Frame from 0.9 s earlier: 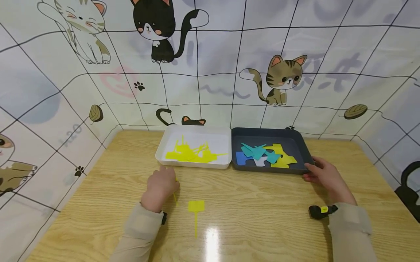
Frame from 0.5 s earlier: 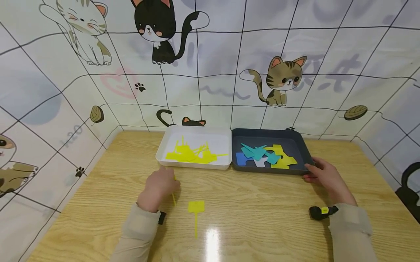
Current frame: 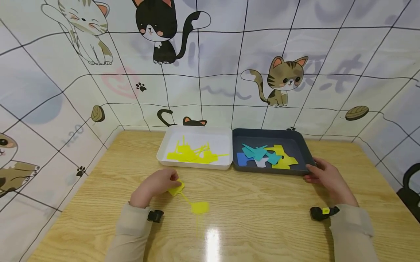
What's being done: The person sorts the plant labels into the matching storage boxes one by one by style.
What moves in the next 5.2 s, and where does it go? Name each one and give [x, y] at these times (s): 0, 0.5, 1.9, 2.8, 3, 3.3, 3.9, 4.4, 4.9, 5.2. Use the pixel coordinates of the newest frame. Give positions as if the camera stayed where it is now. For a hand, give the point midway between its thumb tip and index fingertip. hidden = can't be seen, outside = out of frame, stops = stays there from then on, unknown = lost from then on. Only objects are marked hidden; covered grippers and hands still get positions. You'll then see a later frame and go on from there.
yellow T-shaped plant label: [178, 191] [194, 174] [208, 155] hidden hidden hidden hidden hidden hidden hidden
left hand: [180, 183] [192, 167] [210, 156] [215, 174] [209, 193] [206, 209] stops

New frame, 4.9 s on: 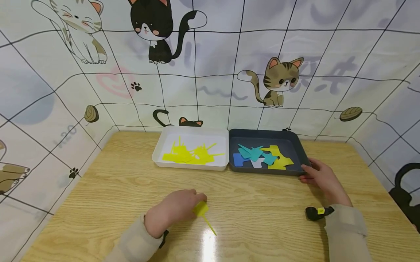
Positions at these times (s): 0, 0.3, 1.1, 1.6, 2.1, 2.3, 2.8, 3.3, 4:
yellow T-shaped plant label: [202, 213] [201, 214] [203, 212] [204, 213] [202, 201] [202, 201] [203, 201] [201, 183] hidden
left hand: [202, 210] [200, 209] [203, 226] [201, 222] [191, 206] [186, 210] [185, 209] [185, 196] unknown

